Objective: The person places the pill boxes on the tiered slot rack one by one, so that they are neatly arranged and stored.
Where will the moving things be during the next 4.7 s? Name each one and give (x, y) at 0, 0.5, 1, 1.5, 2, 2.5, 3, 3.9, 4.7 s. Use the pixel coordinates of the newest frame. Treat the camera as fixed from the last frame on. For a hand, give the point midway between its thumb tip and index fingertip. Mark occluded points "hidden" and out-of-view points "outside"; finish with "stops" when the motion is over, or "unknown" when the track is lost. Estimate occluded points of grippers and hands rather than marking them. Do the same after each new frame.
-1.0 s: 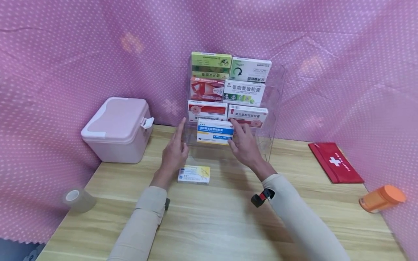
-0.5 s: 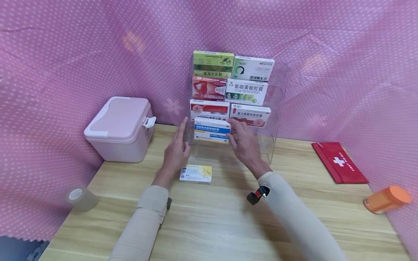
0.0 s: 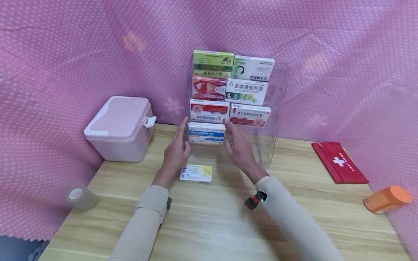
yellow and white pill box: (196, 173) (196, 173) (198, 178) (203, 185) (206, 188) (212, 184) (223, 177) (236, 169) (249, 153)
right hand: (222, 130) (208, 170) (207, 174) (211, 180) (214, 181) (221, 178) (231, 172) (244, 165) (259, 150)

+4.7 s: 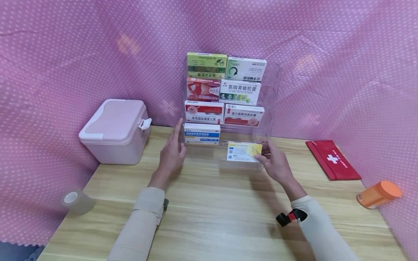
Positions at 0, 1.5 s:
yellow and white pill box: (244, 152) (236, 138)
right hand: (254, 149) (247, 136)

